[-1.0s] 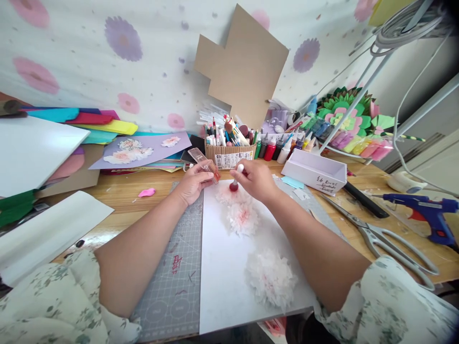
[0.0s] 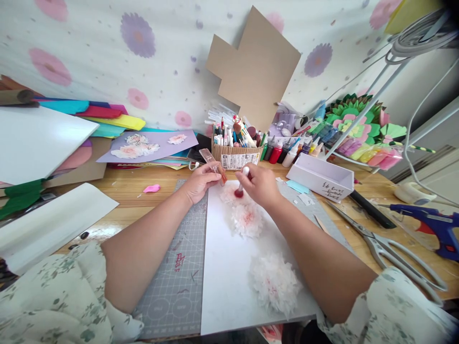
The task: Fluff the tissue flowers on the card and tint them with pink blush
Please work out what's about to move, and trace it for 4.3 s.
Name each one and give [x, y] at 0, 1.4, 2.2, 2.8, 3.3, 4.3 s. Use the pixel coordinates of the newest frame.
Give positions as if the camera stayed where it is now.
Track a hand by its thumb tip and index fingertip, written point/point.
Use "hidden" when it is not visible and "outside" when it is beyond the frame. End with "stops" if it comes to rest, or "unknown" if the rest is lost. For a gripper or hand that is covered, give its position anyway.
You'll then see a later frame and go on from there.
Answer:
white-handled makeup brush with red bristles: [242, 183] [251, 180] [250, 170] [252, 174] [251, 171] [252, 177]
small clear-lidded blush palette: [216, 167] [216, 167] [228, 168] [228, 169] [225, 168] [213, 166]
left hand: [223, 176]/[222, 164] [222, 176]/[222, 162] [233, 186]/[238, 164] [235, 185]/[238, 163] [232, 183]/[235, 162] [221, 173]/[220, 163]
right hand: [241, 169]/[248, 178] [246, 168]/[252, 176] [249, 161]/[252, 171] [250, 161]/[253, 171] [248, 162]/[250, 171] [247, 166]/[251, 175]

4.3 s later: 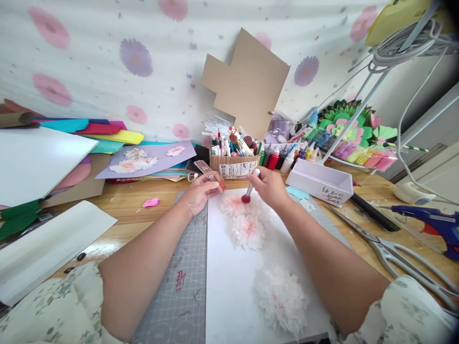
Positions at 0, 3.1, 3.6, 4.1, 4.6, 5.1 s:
white-handled makeup brush with red bristles: [251, 186] [296, 191] [290, 196] [296, 195] [276, 190] [273, 187]
small clear-lidded blush palette: [212, 177] [259, 185] [258, 184] [250, 180] [242, 177] [242, 178]
left hand: [220, 183]/[218, 173] [265, 200]/[268, 172] [266, 200]/[267, 173] unknown
right hand: [245, 176]/[250, 184] [297, 194]/[293, 194] [294, 199]/[285, 197] [293, 197]/[289, 197] [271, 186]/[274, 193] [267, 185]/[271, 192]

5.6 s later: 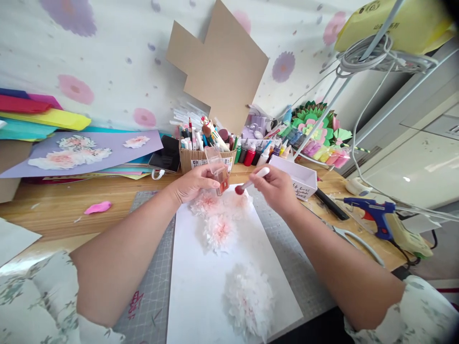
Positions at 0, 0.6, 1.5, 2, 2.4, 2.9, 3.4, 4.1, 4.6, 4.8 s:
white-handled makeup brush with red bristles: [252, 181] [256, 186] [286, 187] [292, 203] [297, 206] stops
small clear-lidded blush palette: [220, 175] [229, 178] [221, 176] [141, 225] [120, 247] stops
white card with tissue flowers: [227, 258] [227, 258] [227, 258] [227, 258] [227, 258] [228, 253] [213, 291] [217, 298] stops
left hand: [222, 187]/[231, 170] [234, 196]/[244, 175] [221, 178]/[229, 165] [134, 204]/[158, 204] [101, 243]/[100, 222] outside/[215, 332] outside [246, 251]/[252, 233] [239, 252]/[245, 240] [237, 252]/[243, 240]
right hand: [249, 178]/[251, 183] [254, 183]/[254, 187] [289, 189]/[289, 188] [296, 204]/[296, 205] [265, 221]/[259, 203] [290, 204]/[283, 201] [279, 226]/[267, 224] [270, 239]/[255, 238] [269, 237]/[252, 231] [268, 242]/[249, 239]

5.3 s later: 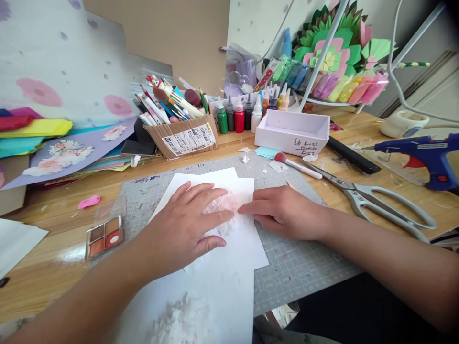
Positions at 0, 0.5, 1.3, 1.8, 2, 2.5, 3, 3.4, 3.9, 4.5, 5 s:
small clear-lidded blush palette: [105, 236] [105, 236] [105, 236] [105, 236] [105, 236] [105, 236] [105, 236] [105, 236] [105, 236] [105, 240] [218, 198]
left hand: [223, 239]/[234, 217] [219, 233]/[232, 215] [222, 240]/[235, 211] [216, 219]/[222, 211] [205, 202]/[210, 199] [220, 228]/[232, 211] [217, 232]/[229, 222] [191, 195]/[200, 188] [84, 276]/[83, 234] [103, 254]/[102, 218] [207, 222]/[212, 183]
right hand: [258, 216]/[237, 215] [257, 222]/[241, 221] [250, 219]/[232, 199] [270, 168]/[255, 160] [259, 167]/[242, 160] [253, 199]/[232, 192] [258, 211]/[234, 202] [265, 203]/[247, 194] [278, 215]/[270, 210] [301, 209]/[290, 203] [231, 177]/[225, 168]

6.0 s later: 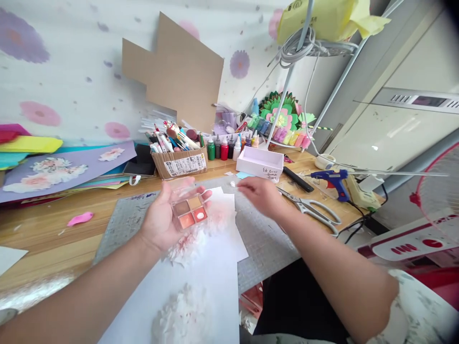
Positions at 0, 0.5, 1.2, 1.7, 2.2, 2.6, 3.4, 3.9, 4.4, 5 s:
white-handled makeup brush with red bristles: [265, 187] [264, 186] [228, 197] [229, 199] [218, 206] [214, 203] [224, 201] [241, 190] [221, 190] [227, 186]
small clear-lidded blush palette: [190, 209] [186, 206] [199, 207] [194, 201] [189, 198] stops
left hand: [169, 181]/[192, 182] [158, 172]/[183, 174] [187, 188]/[192, 175] [184, 186]/[181, 172] [174, 181]/[172, 173] stops
right hand: [241, 188]/[236, 190] [271, 190]/[274, 193] [226, 196]/[226, 198] [224, 198]/[225, 203] [213, 196]/[222, 206] [208, 201]/[215, 208] [216, 201]/[223, 210] [231, 191]/[236, 197] [213, 192]/[219, 201] [224, 177]/[231, 185]

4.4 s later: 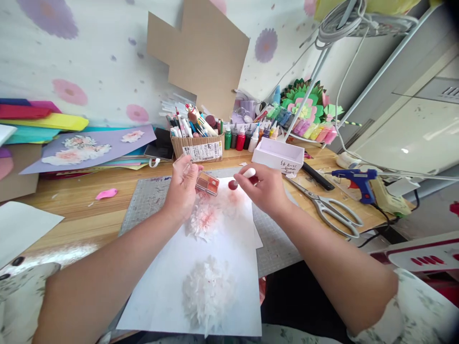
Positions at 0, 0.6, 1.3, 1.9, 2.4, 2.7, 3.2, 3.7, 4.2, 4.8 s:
white-handled makeup brush with red bristles: [242, 178] [246, 175] [244, 183] [234, 200] [243, 190] [251, 177] [245, 175] [240, 172] [238, 173] [241, 170]
small clear-lidded blush palette: [207, 183] [207, 182] [218, 194] [208, 187] [208, 187] [214, 184] [227, 176] stops
left hand: [197, 164]/[193, 158] [197, 164]/[192, 158] [211, 172]/[213, 162] [195, 164]/[196, 160] [196, 165]/[198, 161] unknown
right hand: [234, 179]/[239, 188] [244, 165]/[251, 174] [242, 178]/[245, 185] [230, 194]/[238, 198] [236, 183]/[243, 191] [243, 171]/[248, 178] [243, 166]/[249, 174] [237, 166]/[242, 175] stops

